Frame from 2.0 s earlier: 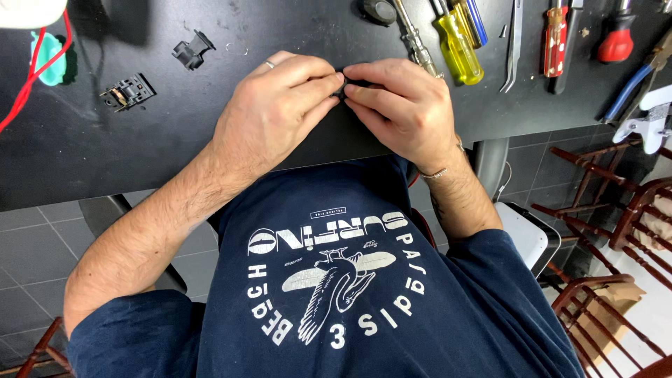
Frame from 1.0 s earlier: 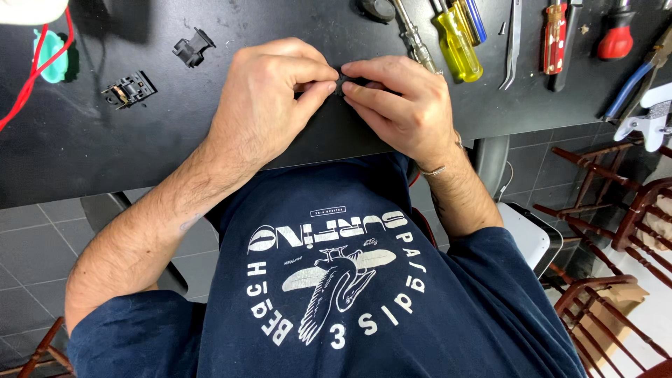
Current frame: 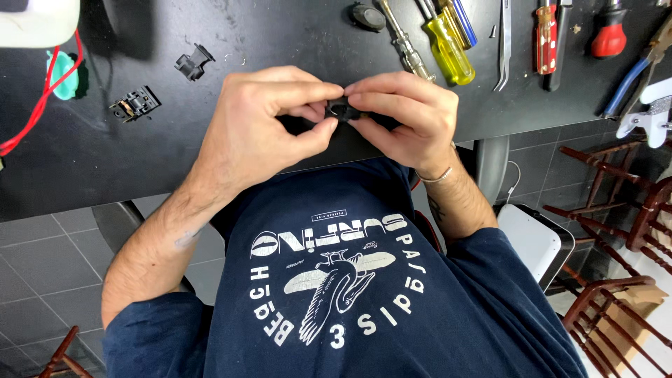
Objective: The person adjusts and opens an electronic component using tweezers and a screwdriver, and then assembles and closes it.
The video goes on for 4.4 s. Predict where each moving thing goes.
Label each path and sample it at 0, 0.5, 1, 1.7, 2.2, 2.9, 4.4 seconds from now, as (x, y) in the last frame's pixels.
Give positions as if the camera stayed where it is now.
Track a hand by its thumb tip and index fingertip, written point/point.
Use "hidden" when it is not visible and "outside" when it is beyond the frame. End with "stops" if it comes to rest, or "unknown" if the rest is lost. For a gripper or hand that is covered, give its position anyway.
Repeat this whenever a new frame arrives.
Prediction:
small black plastic switch assembly: (342, 109) (356, 131) (346, 136) (346, 137) (344, 136) (340, 136) (352, 148)
left hand: (333, 115)/(345, 95) (344, 125)/(350, 117) (335, 131)/(342, 123) (334, 132)/(341, 125) (333, 129)/(338, 122) (346, 139)/(339, 128) (348, 165)/(335, 155)
right hand: (348, 105)/(351, 101) (359, 125)/(368, 117) (358, 129)/(359, 130) (353, 133)/(360, 123) (354, 136)/(361, 130) (352, 131)/(360, 132) (342, 146)/(363, 138)

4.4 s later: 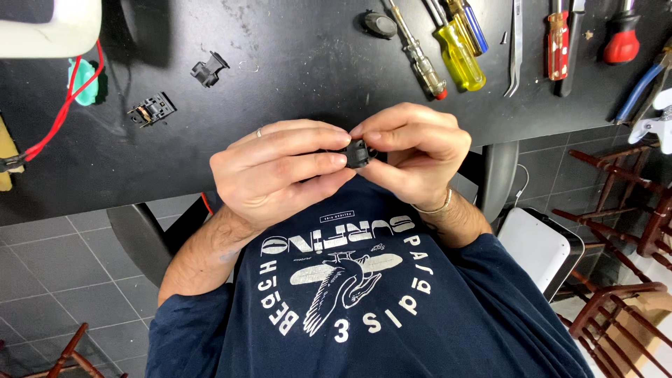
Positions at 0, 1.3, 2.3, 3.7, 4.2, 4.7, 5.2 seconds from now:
small black plastic switch assembly: (358, 154) (350, 122) (350, 122) (347, 139) (348, 143) (348, 153) (351, 165)
left hand: (354, 172)/(340, 162) (347, 140)/(339, 111) (338, 133)/(332, 95) (346, 144)/(339, 124) (335, 143)/(335, 130) (334, 153)/(336, 144) (331, 166)/(341, 158)
right hand: (348, 152)/(369, 144) (354, 133)/(363, 109) (349, 136)/(364, 117) (346, 142)/(354, 129) (346, 141)/(352, 126) (353, 150)/(359, 140) (363, 163)/(367, 155)

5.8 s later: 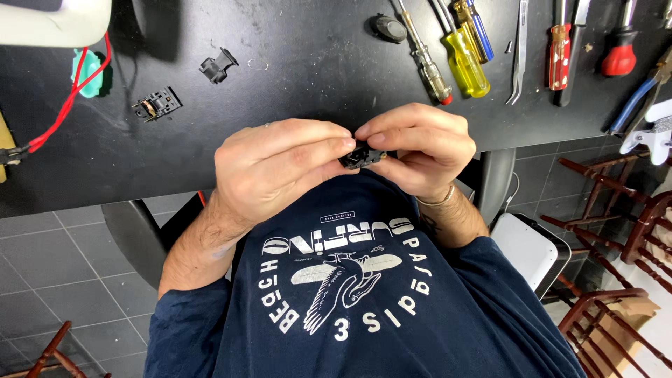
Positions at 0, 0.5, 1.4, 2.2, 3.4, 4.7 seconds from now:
small black plastic switch assembly: (361, 155) (367, 155) (363, 139) (375, 159) (369, 154) (375, 149)
left hand: (347, 158)/(348, 146) (369, 169)/(359, 144) (361, 146)/(349, 136) (375, 169)/(364, 152) (367, 163)/(347, 147) (369, 172)/(358, 158)
right hand: (360, 157)/(371, 141) (361, 151)/(379, 139) (363, 143)/(374, 148) (382, 169)/(390, 150) (373, 158)/(386, 138) (372, 163)/(387, 144)

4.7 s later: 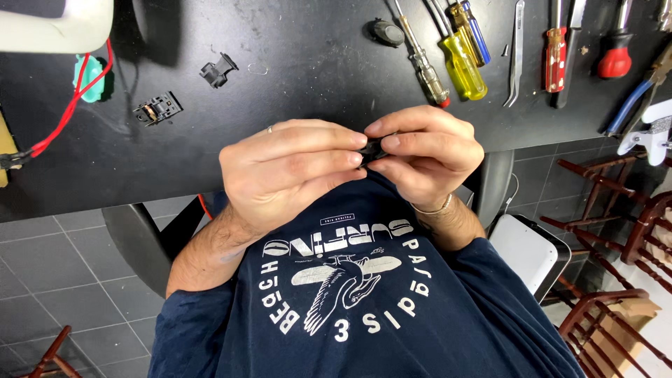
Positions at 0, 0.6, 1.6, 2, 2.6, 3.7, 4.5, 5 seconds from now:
small black plastic switch assembly: (373, 150) (376, 143) (355, 118) (352, 114) (346, 115) (348, 112) (344, 117) (341, 117)
left hand: (367, 173)/(356, 159) (364, 165)/(363, 161) (357, 135)/(343, 98) (350, 127)/(342, 98) (345, 120)/(341, 102) (349, 129)/(334, 88) (347, 131)/(335, 99) (344, 134)/(332, 99)
right hand: (371, 164)/(386, 145) (376, 149)/(387, 146) (362, 130)/(370, 110) (359, 128)/(364, 111) (351, 124)/(357, 114) (354, 126)/(360, 108) (351, 133)/(356, 115) (347, 133)/(354, 119)

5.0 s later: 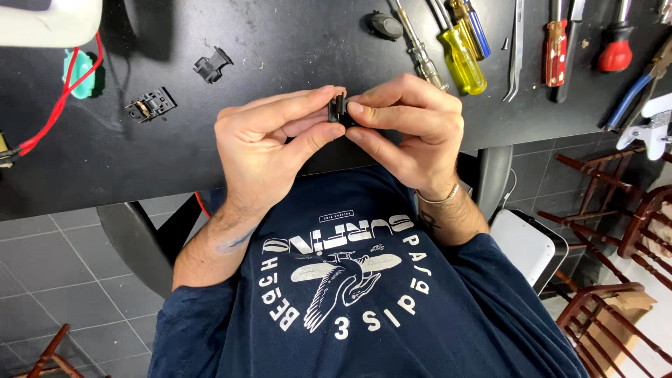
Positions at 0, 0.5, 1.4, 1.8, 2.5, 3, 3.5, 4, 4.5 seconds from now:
small black plastic switch assembly: (340, 110) (337, 111) (352, 126) (352, 142) (355, 155) (356, 161) (358, 163) (351, 155) (349, 153)
left hand: (343, 127)/(331, 91) (341, 129)/(323, 92) (345, 130)/(337, 119) (345, 140)/(344, 122) (361, 164)/(337, 127) (361, 171)/(346, 141) (364, 174)/(346, 138) (346, 158)/(349, 139) (338, 160)/(338, 140)
right hand: (346, 127)/(353, 112) (336, 135)/(349, 109) (348, 122)/(359, 108) (352, 142)/(368, 132) (351, 147)/(367, 135) (349, 149)/(366, 141) (349, 148)/(366, 142) (349, 139)/(358, 134) (346, 148)/(356, 131)

